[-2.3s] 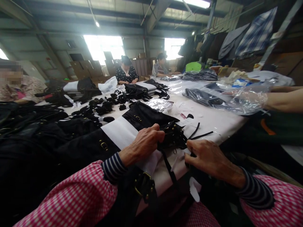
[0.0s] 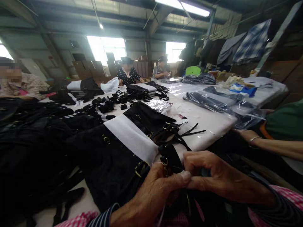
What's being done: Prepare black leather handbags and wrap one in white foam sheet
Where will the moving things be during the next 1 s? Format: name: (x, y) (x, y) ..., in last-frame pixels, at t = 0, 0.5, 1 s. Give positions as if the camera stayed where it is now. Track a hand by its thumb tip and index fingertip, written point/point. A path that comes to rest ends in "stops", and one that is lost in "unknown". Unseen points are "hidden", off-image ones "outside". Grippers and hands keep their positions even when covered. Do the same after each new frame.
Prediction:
black handbag wrapped with white foam sheet: (124, 144) (118, 146) (120, 144)
left hand: (191, 173)/(185, 178) (164, 205)/(169, 208) (103, 190)/(98, 189)

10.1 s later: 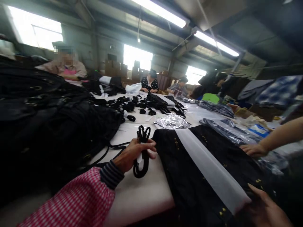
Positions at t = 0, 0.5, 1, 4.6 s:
coiled black strap with white band: (142, 153) (131, 139) (136, 143) hidden
black handbag with gold zipper and loop handles: (52, 129) (52, 129) (52, 129) (163, 157)
left hand: (156, 144)/(155, 145) (137, 122)/(135, 131) (147, 132)/(146, 136) unknown

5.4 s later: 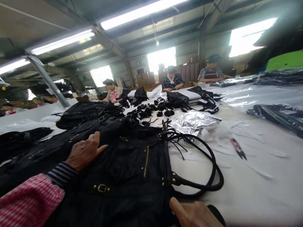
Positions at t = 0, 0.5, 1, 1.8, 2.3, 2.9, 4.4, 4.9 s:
black handbag with gold zipper and loop handles: (125, 173) (132, 180) (139, 176) (145, 166) (147, 162) (120, 151) (134, 151) (142, 149)
left hand: (106, 143)/(99, 138) (119, 145)/(110, 142) (158, 151)/(159, 146) (164, 137)/(166, 129) (158, 131)/(156, 127) (149, 134)/(151, 135) (161, 117)/(158, 121) (160, 117)/(157, 118)
right hand: (164, 219)/(174, 217) (174, 167)/(177, 172) (172, 168)/(179, 175) (176, 132)/(177, 135) (175, 134)/(178, 137) unknown

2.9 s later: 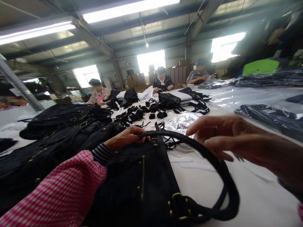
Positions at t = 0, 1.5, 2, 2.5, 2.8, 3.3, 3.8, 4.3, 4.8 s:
black handbag with gold zipper and loop handles: (104, 167) (124, 163) (134, 160) (145, 160) (148, 164) (143, 176) (138, 201) (134, 197) (122, 193)
left hand: (142, 142)/(145, 143) (154, 120)/(152, 124) (153, 120)/(151, 122) (144, 112)/(145, 119) (144, 114)/(146, 120) (143, 112)/(144, 114) (166, 172)/(179, 179) (170, 188)/(169, 183) (131, 165)/(137, 164)

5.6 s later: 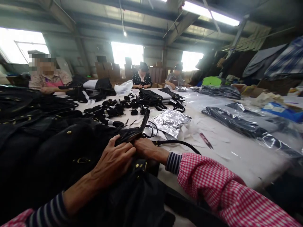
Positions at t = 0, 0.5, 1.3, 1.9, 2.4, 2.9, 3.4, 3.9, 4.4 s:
black handbag with gold zipper and loop handles: (123, 186) (118, 197) (119, 176) (120, 178) (120, 187) (123, 195) (119, 193) (116, 198) (115, 191)
left hand: (131, 155)/(133, 158) (130, 157)/(135, 153) (138, 154)/(138, 154) (136, 153)/(133, 156) (136, 153)/(132, 158) (134, 153)/(133, 157) (134, 153)/(131, 159) (126, 157)/(131, 157) (132, 155)/(137, 155)
right hand: (133, 150)/(133, 149) (140, 145)/(140, 148) (157, 153)/(154, 153) (193, 133)/(195, 137) (204, 154)/(212, 160) (155, 150)/(152, 151) (153, 148)/(142, 148) (148, 158)/(141, 157) (148, 159)/(142, 157)

